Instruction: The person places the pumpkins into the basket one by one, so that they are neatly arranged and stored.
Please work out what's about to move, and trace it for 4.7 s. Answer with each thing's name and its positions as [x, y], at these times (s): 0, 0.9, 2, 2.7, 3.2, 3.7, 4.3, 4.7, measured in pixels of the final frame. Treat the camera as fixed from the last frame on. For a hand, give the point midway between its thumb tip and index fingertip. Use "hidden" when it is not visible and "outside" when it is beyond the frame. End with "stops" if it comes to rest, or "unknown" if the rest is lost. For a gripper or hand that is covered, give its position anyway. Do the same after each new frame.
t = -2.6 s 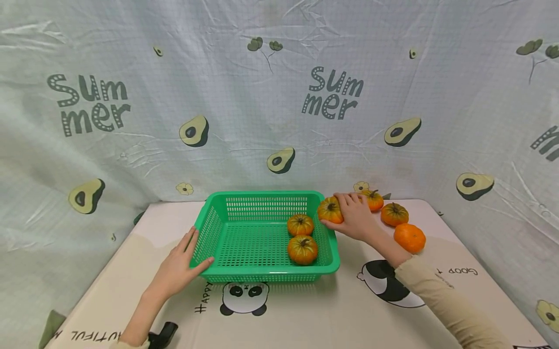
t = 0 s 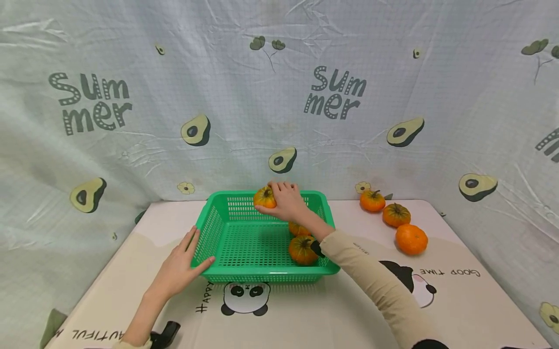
small orange-green pumpkin: [266, 200] [264, 209] [272, 222] stops
right hand: [258, 197] [255, 206] [260, 220] [261, 225] [264, 223] [265, 223] [263, 219] [264, 209]

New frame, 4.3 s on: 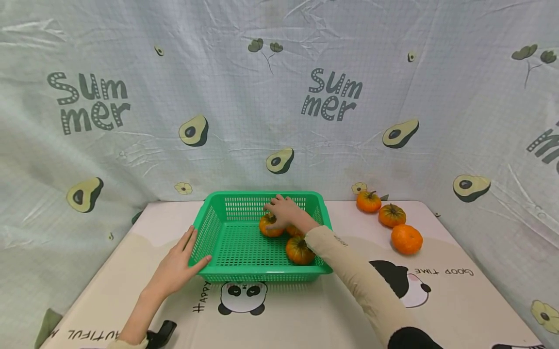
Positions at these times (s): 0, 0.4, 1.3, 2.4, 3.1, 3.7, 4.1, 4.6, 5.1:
right hand: [261, 219] [262, 209] [287, 210] [338, 235] [370, 233] [389, 234] [393, 233] [398, 235] [398, 236]

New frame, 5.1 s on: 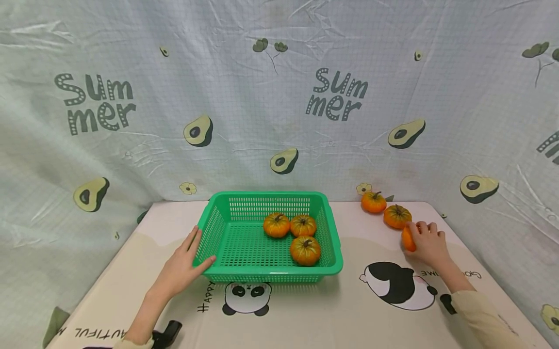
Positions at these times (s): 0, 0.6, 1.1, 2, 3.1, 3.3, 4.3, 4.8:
small orange-green pumpkin: [417, 238] [426, 241] [425, 242] [429, 248] [399, 241] [394, 240] [362, 228] [343, 224]
right hand: [403, 237] [411, 243] [413, 244] [414, 248] [391, 237] [385, 236] [352, 225] [332, 222]

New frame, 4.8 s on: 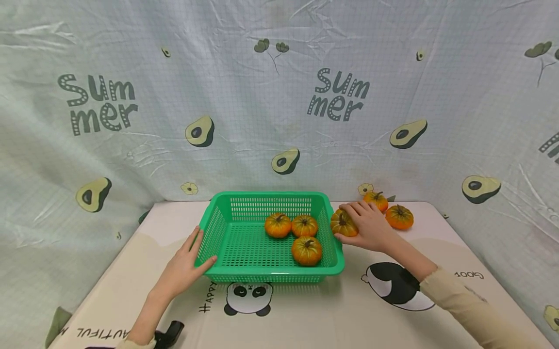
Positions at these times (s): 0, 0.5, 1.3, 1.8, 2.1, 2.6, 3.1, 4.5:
small orange-green pumpkin: [345, 224] [321, 223] [281, 210] [266, 218] [266, 228] [271, 241] [274, 249] [276, 248]
right hand: [333, 222] [309, 222] [270, 210] [255, 218] [254, 228] [260, 243] [262, 246] [260, 233]

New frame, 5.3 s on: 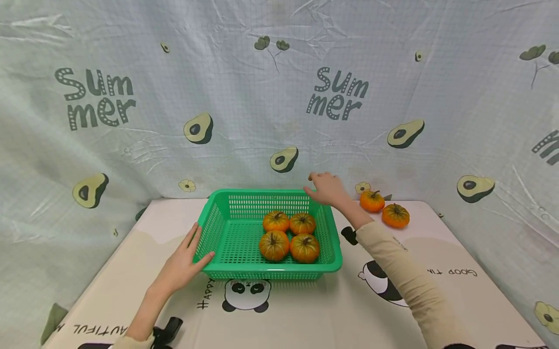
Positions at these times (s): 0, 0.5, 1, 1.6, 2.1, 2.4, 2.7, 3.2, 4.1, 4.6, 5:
right hand: [302, 185] [331, 179] [356, 188] [382, 199] [392, 202] [393, 207] [391, 211] stops

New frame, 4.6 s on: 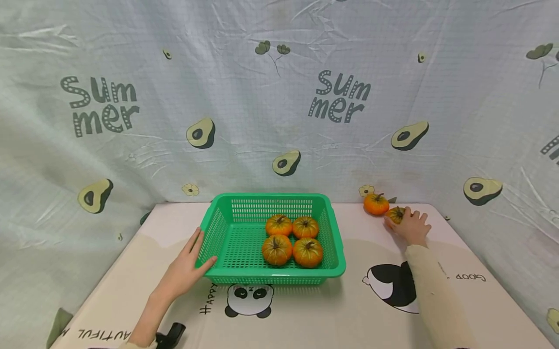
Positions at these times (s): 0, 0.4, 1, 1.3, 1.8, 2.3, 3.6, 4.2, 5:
small orange-green pumpkin: [398, 218] [398, 219] [399, 219] [398, 219] [395, 217] [387, 209] [345, 200] [323, 196] [285, 186]
right hand: [393, 216] [393, 217] [394, 217] [394, 217] [390, 215] [383, 209] [338, 198] [314, 194] [277, 183]

